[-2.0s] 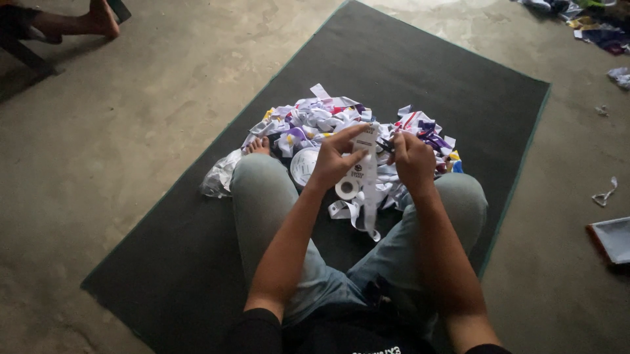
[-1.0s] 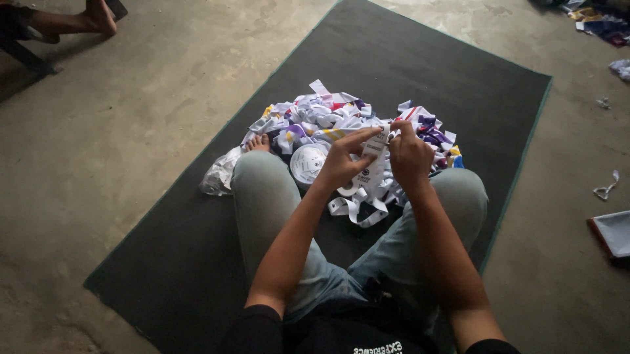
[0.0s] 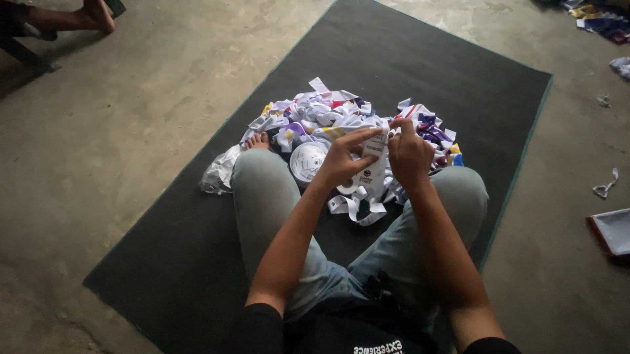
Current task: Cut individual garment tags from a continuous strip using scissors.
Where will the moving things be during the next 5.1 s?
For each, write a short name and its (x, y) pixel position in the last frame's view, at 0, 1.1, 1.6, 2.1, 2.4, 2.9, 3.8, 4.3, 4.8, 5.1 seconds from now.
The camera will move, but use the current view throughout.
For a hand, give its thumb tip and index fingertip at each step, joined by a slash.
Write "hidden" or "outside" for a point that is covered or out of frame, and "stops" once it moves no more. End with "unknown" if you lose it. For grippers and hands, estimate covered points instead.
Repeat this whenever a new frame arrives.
small black scissors: (392, 135) (392, 135) (393, 136) (401, 141) (409, 137) (419, 134) (423, 153) hidden hidden hidden
long white printed label strip: (376, 192) (377, 192) (377, 189) (384, 179) (384, 175) (370, 142) (383, 149) (366, 145) (378, 143) (355, 171)
stack of white garment tags: hidden hidden hidden (370, 157) (367, 162) (320, 155) (307, 173) (305, 162) stops
left hand: (376, 160)/(380, 127) (380, 161)/(385, 128) (378, 160)/(380, 123) (377, 157)/(377, 123) (379, 165)/(382, 137) (333, 170)/(336, 162) (303, 169)/(293, 175) (344, 143)/(342, 136) (380, 164)/(376, 184) (342, 140)/(359, 141)
right hand: (397, 135)/(393, 127) (392, 137)/(393, 129) (399, 136)/(397, 131) (403, 133)/(391, 124) (404, 133)/(383, 120) (415, 128)/(390, 114) (416, 142)/(394, 128) (415, 134)/(379, 121) (415, 125)/(391, 114) (380, 156)/(368, 151)

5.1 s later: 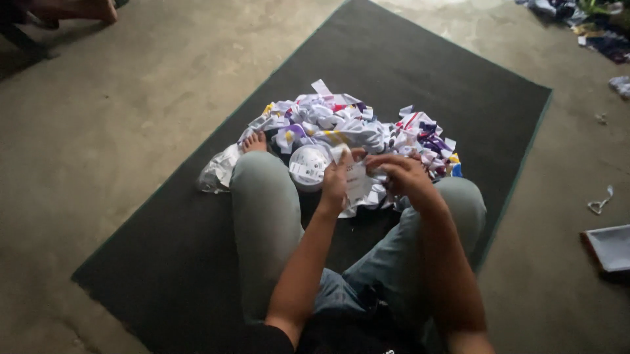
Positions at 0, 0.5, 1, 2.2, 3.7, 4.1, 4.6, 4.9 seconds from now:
long white printed label strip: (356, 181) (363, 174) (377, 177) (362, 189) stops
left hand: (344, 149)/(361, 151) (345, 150)/(361, 161) (372, 169)/(373, 150) (367, 153)/(367, 157) (368, 160)/(370, 156) (371, 162)/(372, 158) stops
right hand: (382, 167)/(370, 161) (391, 154)/(372, 154) (410, 148)/(384, 146) (383, 159)/(374, 147) (376, 161)/(371, 150) stops

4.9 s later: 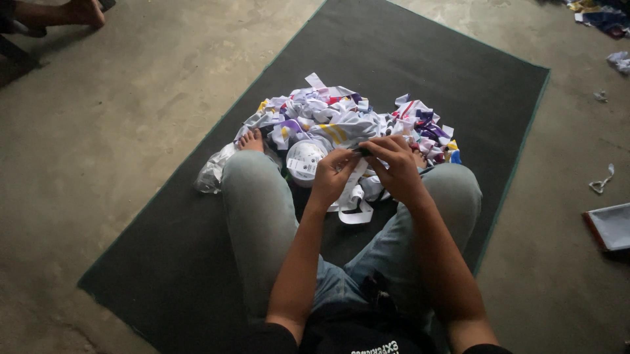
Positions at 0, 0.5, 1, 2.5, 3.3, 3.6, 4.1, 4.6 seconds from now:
small black scissors: (363, 151) (363, 152) (363, 153) (364, 154) (378, 146) (390, 149) (409, 147) (407, 148)
long white printed label strip: (352, 181) (354, 181) (354, 182) (355, 183) (355, 179) (357, 172) (372, 168) (374, 176)
left hand: (363, 157)/(364, 155) (362, 157)/(366, 156) (363, 158)/(368, 155) (362, 158)/(367, 154) (363, 155)/(364, 153) (358, 152)/(359, 147) (358, 164)/(372, 161) (347, 156)/(357, 139)
right hand: (368, 157)/(361, 145) (368, 157)/(361, 146) (367, 158)/(360, 147) (369, 159)/(364, 148) (384, 147)/(373, 140) (390, 152)/(375, 147) (407, 145)/(381, 144) (404, 148)/(377, 146)

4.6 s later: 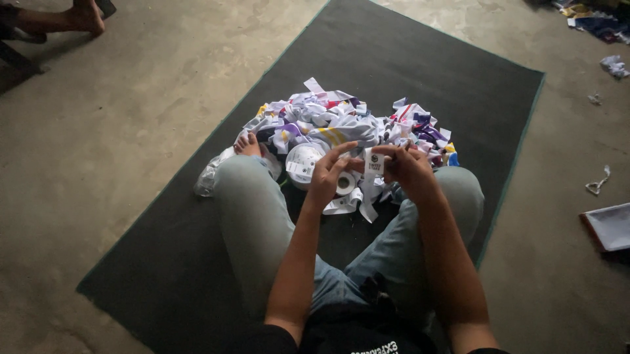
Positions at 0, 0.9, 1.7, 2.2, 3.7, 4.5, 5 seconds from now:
small black scissors: (405, 149) (386, 168) (383, 147) (375, 158) hidden hidden hidden
long white printed label strip: (372, 177) (362, 179) (354, 174) (360, 177) (362, 183) stops
left hand: (345, 157)/(355, 141) (363, 158)/(358, 143) (353, 167)/(350, 139) (361, 165)/(358, 139) (368, 171)/(367, 145) (370, 171)/(369, 146) (374, 173)/(372, 148)
right hand: (401, 149)/(375, 148) (374, 171)/(365, 175) (383, 160)/(372, 155) (383, 153)/(372, 166) (377, 162)/(367, 166) (373, 163)/(366, 167) (372, 162)/(371, 173)

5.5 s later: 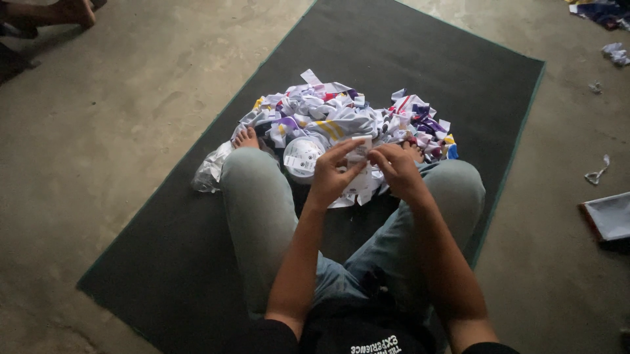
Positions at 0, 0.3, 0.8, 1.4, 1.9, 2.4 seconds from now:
small black scissors: hidden (378, 151) (391, 146) (402, 148) (408, 170) (401, 169)
long white printed label strip: (361, 177) (359, 174) (367, 157) (368, 165) (367, 170) (368, 164)
stack of white garment tags: hidden (350, 152) (348, 166) (313, 192) (296, 168) (308, 170)
left hand: (367, 165)/(364, 138) (361, 161)/(356, 135) (360, 172)/(360, 155) (311, 184)/(306, 181) (294, 164)/(281, 162) (317, 178)/(310, 170)
right hand: (372, 154)/(369, 164) (389, 151)/(369, 143) (404, 142)/(374, 131) (416, 145)/(389, 137) (419, 167)/(390, 160) (412, 165)/(385, 157)

